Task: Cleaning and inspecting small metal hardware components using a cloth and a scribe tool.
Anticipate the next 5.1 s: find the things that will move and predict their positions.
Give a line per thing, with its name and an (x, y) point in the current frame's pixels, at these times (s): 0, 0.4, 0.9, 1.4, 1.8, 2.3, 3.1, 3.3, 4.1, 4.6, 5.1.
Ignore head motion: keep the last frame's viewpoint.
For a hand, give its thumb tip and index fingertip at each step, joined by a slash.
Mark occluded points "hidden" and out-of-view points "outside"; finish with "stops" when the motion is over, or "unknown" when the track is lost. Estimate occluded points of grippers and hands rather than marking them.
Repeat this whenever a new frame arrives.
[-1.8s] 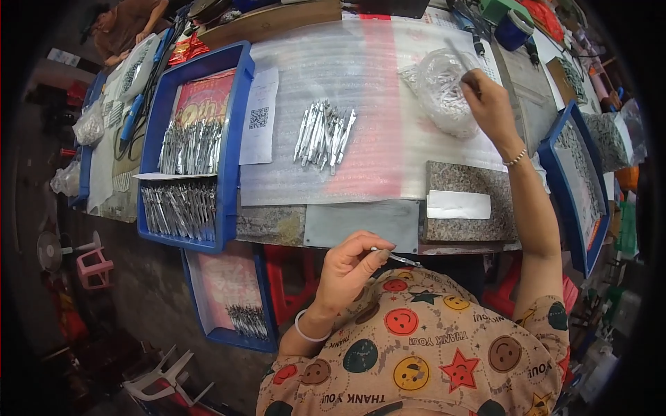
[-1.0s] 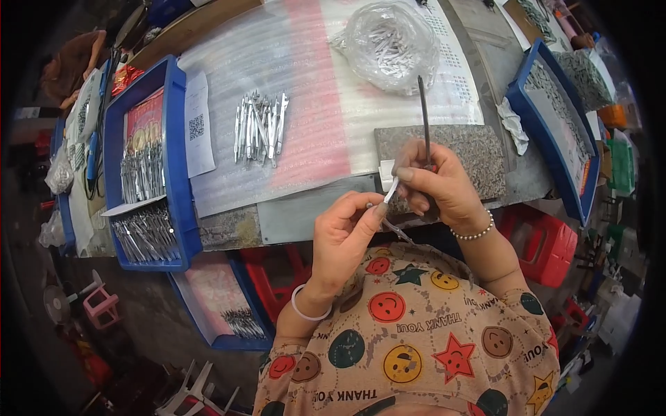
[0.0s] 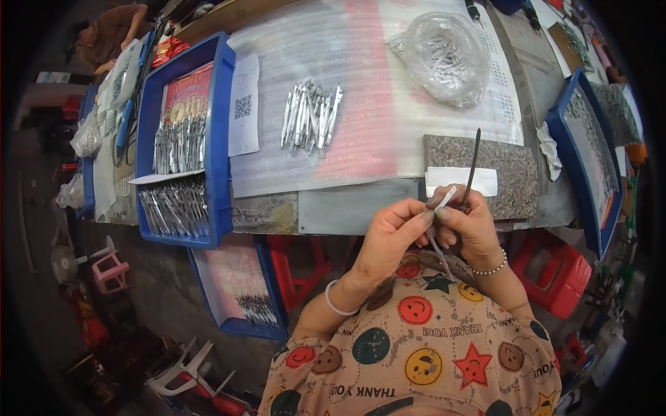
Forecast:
screwdriver with black and red handle: (470, 179) (493, 187) (492, 204) (468, 232) (448, 246) (457, 255) (548, 227) (549, 226) (502, 200) (475, 199) (524, 227)
slim silver metal strip: (439, 253) (429, 239) (435, 235) (430, 233) (425, 228) (444, 230) (472, 209) (469, 191) (450, 193) (445, 191) (454, 192)
small white insert: (445, 200) (458, 200) (444, 211) (427, 221) (420, 219) (437, 221) hidden hidden hidden hidden hidden
left hand: (424, 214)/(432, 216) (407, 206)/(420, 201) (408, 202)/(423, 193) (405, 202)/(422, 193) (407, 204)/(420, 196) (427, 208)/(435, 206) (442, 209)/(445, 204) (441, 193)/(444, 188) (424, 196)/(427, 190) stops
right hand: (440, 210)/(434, 202) (451, 213)/(451, 204) (453, 226)/(446, 209) (445, 236)/(436, 216) (436, 242)/(429, 219) (449, 233)/(447, 222) (538, 217)/(520, 203) (538, 215)/(512, 201) (476, 190)/(472, 185) (451, 188)/(447, 183) (495, 202)/(482, 186)

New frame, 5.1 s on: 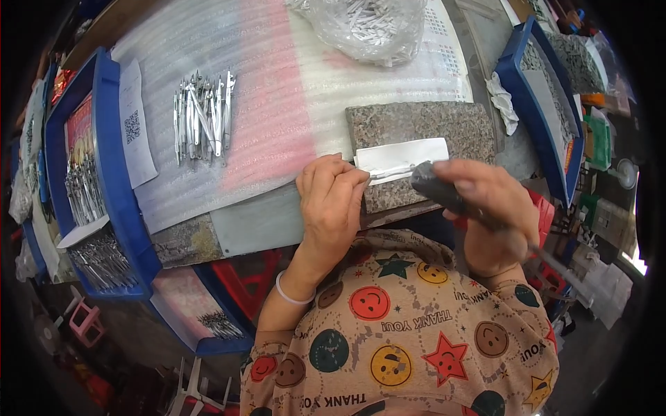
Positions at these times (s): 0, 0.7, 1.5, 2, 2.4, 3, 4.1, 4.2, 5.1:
screwdriver with black and red handle: (499, 227) (477, 172) (483, 199) (462, 179) (503, 182) (463, 197) (421, 81) (418, 91) (429, 92)
slim silver metal strip: (396, 173) (397, 173) (400, 174) (389, 175) (404, 171) (410, 192) (412, 198) (399, 199) (428, 167)
crumpled white cloth: (502, 103) (502, 103) (502, 103) (502, 103) (502, 103) (502, 103) (502, 103) (502, 103) (418, 181)
left hand: (361, 182)/(362, 176) (361, 182)/(361, 176) (360, 181)/(360, 176) (362, 181)/(362, 176) (362, 182)/(362, 176) (361, 206)/(363, 205) (384, 241)/(405, 222) (382, 240)/(400, 223) (407, 198)/(419, 187)
right hand: (458, 195)/(437, 176) (441, 162)/(426, 159) (462, 187)/(438, 178) (428, 173)/(414, 160) (495, 167)/(460, 168) (446, 195)/(433, 182) (432, 92)/(425, 80) (427, 94)/(423, 87) (441, 200)/(445, 187)

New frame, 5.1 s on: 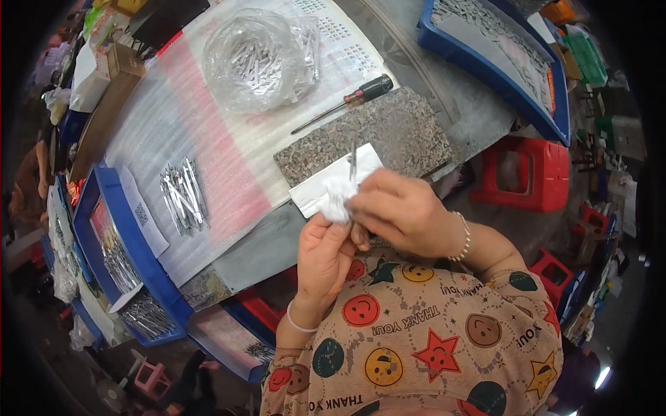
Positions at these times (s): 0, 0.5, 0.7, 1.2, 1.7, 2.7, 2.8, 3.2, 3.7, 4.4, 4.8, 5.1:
slim silver metal strip: (353, 179) (349, 185) (349, 183) (349, 183) (337, 181) (338, 188) (338, 189) (331, 195) (328, 189) (324, 186) (320, 191) (320, 189)
crumpled white cloth: (337, 199) (346, 167) (343, 176) (337, 193) (326, 197) (367, 169) (364, 172) (326, 196) (365, 151) (315, 206) (317, 185) (317, 197)
left hand: (339, 215)/(352, 200) (336, 220)/(351, 212) (336, 218)/(350, 213) (334, 217)/(345, 221) (328, 218)/(338, 225) (322, 222)/(341, 198) (322, 221)/(342, 198) (325, 225)/(336, 204) (317, 226)/(328, 198) (323, 228)/(323, 203) (320, 233)/(318, 207) (319, 236)/(315, 207)
right hand: (368, 207)/(362, 196) (358, 203)/(355, 193) (356, 208)/(356, 200) (348, 208)/(352, 199) (341, 213)/(342, 203) (369, 174)/(367, 163) (369, 175)/(367, 163) (334, 221)/(330, 211) (369, 159)/(370, 154) (321, 225)/(324, 214) (318, 200)/(330, 194) (321, 218)/(331, 210)

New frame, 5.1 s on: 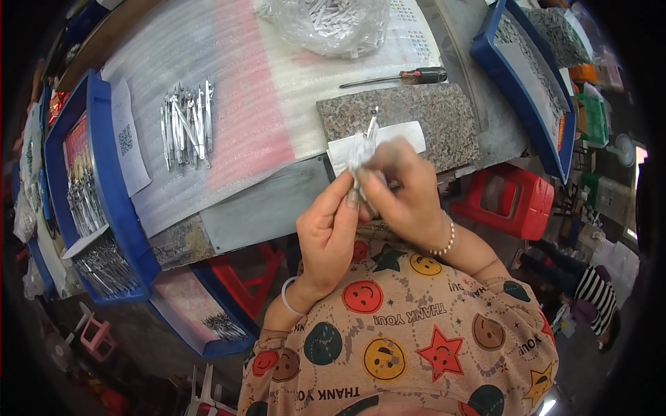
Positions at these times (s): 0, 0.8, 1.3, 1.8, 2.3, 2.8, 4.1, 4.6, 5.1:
slim silver metal strip: (366, 149) (375, 155) (369, 159) (382, 161) (378, 162) (373, 152) (378, 163) (376, 159) (377, 165)
crumpled white cloth: (361, 156) (379, 141) (395, 134) (431, 149) (386, 134) (394, 194) (447, 137) (488, 81) (385, 137)
left hand: (353, 199)/(355, 167) (348, 195)/(363, 170) (343, 195)/(362, 162) (355, 197)/(375, 164) (355, 194)/(373, 174) (351, 193)/(360, 161) (346, 196)/(367, 170) (340, 194)/(366, 167) (345, 197)/(363, 171)
right hand: (362, 180)/(373, 173) (377, 165)/(385, 160) (388, 158)/(394, 153) (426, 164)/(428, 156) (384, 165)/(385, 153) (397, 191)/(406, 176) (456, 131)/(460, 128) (495, 82)/(496, 78) (399, 148)/(398, 136)

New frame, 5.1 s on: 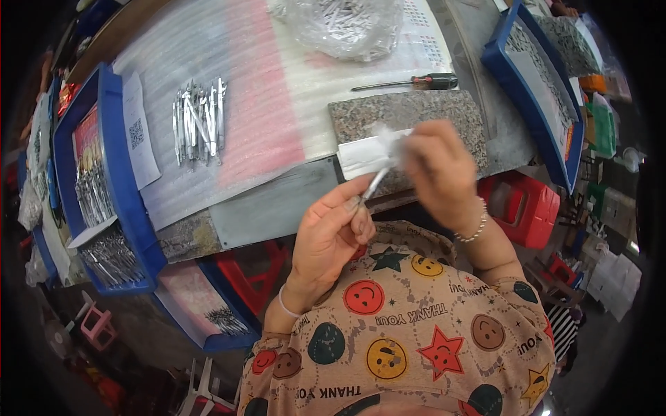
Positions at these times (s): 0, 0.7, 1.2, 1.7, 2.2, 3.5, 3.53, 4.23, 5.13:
screwdriver with black and red handle: (408, 83) (408, 83) (409, 80) (425, 68) (460, 125) (411, 185) (389, 185) (345, 206) (512, 76)
slim silver metal strip: (384, 171) (358, 160) (330, 148) (301, 146) (295, 142) (352, 141) (354, 146) (360, 158) (288, 137)
crumpled white cloth: (393, 144) (500, 102) (500, 102) (500, 102) (500, 102) (377, 176) (355, 177) (325, 196) (498, 83)
left hand: (352, 201)/(371, 176) (325, 194)/(352, 166) (307, 191)/(325, 160) (293, 195)/(295, 160) (273, 197)/(298, 155) (335, 188)/(348, 159) (338, 189)/(350, 161) (334, 195)/(350, 181) (275, 189)/(286, 158)
right hand: (407, 155)/(406, 143) (446, 75)/(438, 64) (437, 78)/(427, 70) (461, 80)/(454, 69) (462, 150)/(454, 147) (409, 190)/(401, 174) (395, 191)/(387, 174) (353, 200)/(351, 189) (509, 85)/(515, 86)

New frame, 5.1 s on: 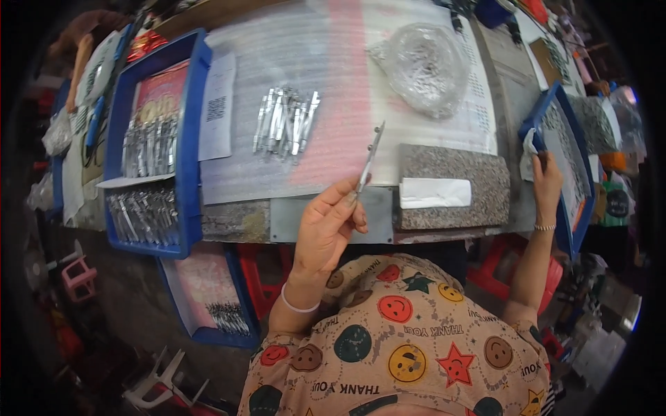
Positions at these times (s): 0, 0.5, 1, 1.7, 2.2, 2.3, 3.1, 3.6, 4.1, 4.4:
screwdriver with black and red handle: (541, 149) (526, 195) (497, 189) (456, 208) (421, 212) (412, 219) (390, 233) (388, 233) (396, 229) (470, 180)
slim silver metal strip: (369, 158) (264, 105) (276, 113) hidden hidden hidden hidden hidden hidden hidden
slim silver metal strip: hidden hidden hidden hidden hidden hidden hidden (134, 144) (204, 132) (322, 197)
left hand: (348, 197)/(361, 175) (255, 135)/(254, 117) (280, 139)/(276, 124) (292, 117)/(289, 104) (146, 150)/(144, 145) (153, 153)/(151, 149) (156, 155)/(152, 157) (129, 151)/(127, 154) (169, 173)/(163, 169) (271, 210)/(261, 203)
right hand: (538, 156)/(542, 158) (551, 227)/(513, 221) (529, 219)/(470, 203) (444, 243)/(428, 227) (407, 241)/(398, 235) (399, 248)/(390, 242) (378, 264)/(373, 256) (379, 265)/(374, 256) (387, 261)/(381, 253) (448, 204)/(440, 197)

